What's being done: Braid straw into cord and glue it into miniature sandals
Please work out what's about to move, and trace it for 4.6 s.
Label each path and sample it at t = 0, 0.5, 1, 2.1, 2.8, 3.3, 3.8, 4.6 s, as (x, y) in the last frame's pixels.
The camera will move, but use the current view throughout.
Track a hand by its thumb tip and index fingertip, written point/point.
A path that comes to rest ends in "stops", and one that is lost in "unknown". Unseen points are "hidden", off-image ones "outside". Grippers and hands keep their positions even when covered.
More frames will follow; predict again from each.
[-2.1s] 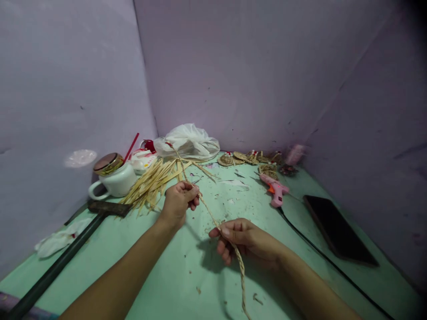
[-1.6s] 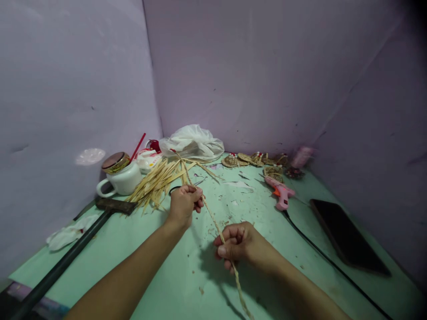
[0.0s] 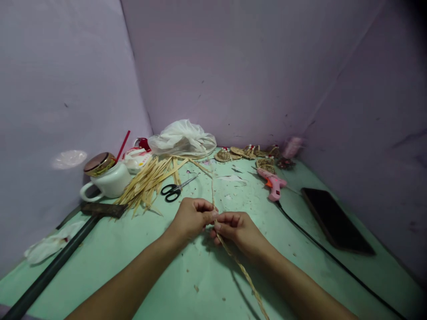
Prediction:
left hand: (222, 215)/(217, 213) (217, 207)/(210, 212) (212, 197)/(203, 205) (219, 218)/(213, 218) (203, 191)/(196, 197) (202, 190)/(198, 197) (214, 199)/(214, 209) (220, 209)/(217, 213)
right hand: (211, 225)/(210, 227) (208, 237)/(206, 242) (207, 228)/(208, 235) (210, 229)/(212, 242) (211, 240)/(206, 238) (211, 239)/(209, 240) (212, 232)/(209, 231) (212, 232)/(207, 232)

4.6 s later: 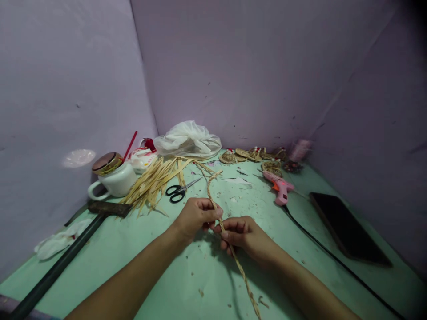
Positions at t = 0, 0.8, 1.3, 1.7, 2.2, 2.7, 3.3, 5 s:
right hand: (217, 235)/(212, 234) (214, 240)/(214, 241) (216, 239)/(215, 238) (218, 237)/(217, 238) (216, 237)/(213, 237) (218, 237)/(217, 246) (217, 231)/(214, 232) (220, 228)/(217, 229)

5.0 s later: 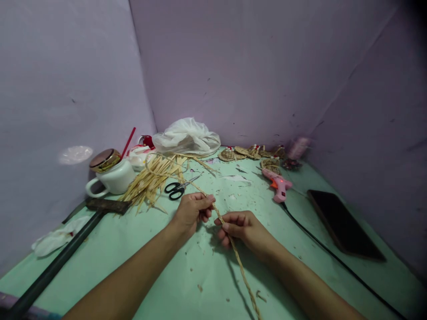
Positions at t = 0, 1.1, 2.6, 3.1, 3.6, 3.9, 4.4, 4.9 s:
braided straw cord: (221, 219) (222, 223) (221, 225) (229, 212) (228, 212) (229, 212) (240, 213) (241, 216)
black-handled scissors: (181, 187) (181, 187) (181, 187) (182, 187) (168, 162) (193, 187) (216, 209) (216, 212)
left hand: (219, 199)/(213, 204) (225, 208)/(217, 214) (227, 216)/(217, 227) (176, 184)/(177, 186) (167, 169)/(167, 159) (195, 195)/(194, 171) (204, 219)/(219, 200) (202, 222)/(221, 204)
right hand: (220, 225)/(217, 226) (220, 234)/(214, 227) (220, 231)/(218, 227) (228, 219)/(225, 213) (228, 217)/(228, 212) (230, 216)/(228, 211) (240, 214)/(234, 207) (239, 215)/(236, 213)

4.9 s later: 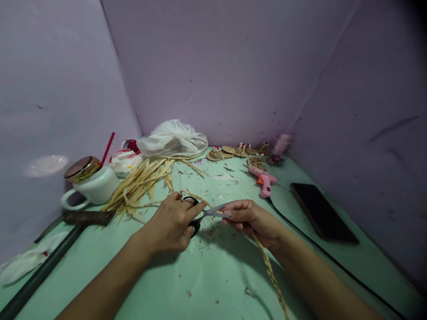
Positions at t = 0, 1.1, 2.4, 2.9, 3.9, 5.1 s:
braided straw cord: (225, 216) (227, 199) (197, 226) (203, 221) (205, 221) (209, 224)
black-handled scissors: (203, 213) (189, 206) (184, 205) stops
left hand: (189, 225)/(207, 206) (183, 212)/(190, 210) (176, 175)/(178, 171) (204, 205)/(199, 219) (210, 209)/(203, 219) (214, 217)/(211, 228)
right hand: (223, 215)/(221, 213) (227, 200)/(226, 197) (195, 231)/(196, 236) (200, 221)/(200, 225) (203, 227)/(200, 232) (207, 225)/(210, 232)

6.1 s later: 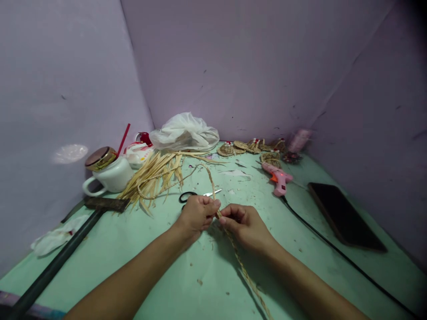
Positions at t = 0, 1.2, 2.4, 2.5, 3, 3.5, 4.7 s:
left hand: (226, 201)/(213, 213) (223, 206)/(211, 209) (219, 201)/(207, 208) (215, 195)/(203, 204) (222, 200)/(211, 212) (225, 204)/(215, 216) (224, 203)/(212, 212)

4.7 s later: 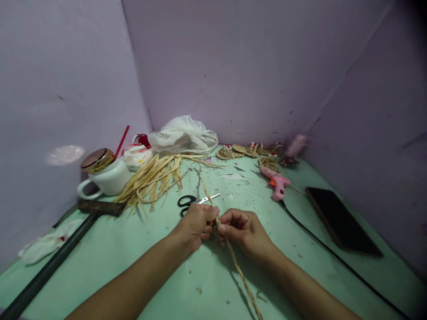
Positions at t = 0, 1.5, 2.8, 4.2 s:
right hand: (216, 227)/(220, 226) (218, 235)/(214, 229) (216, 241)/(217, 243) (213, 227)/(218, 237)

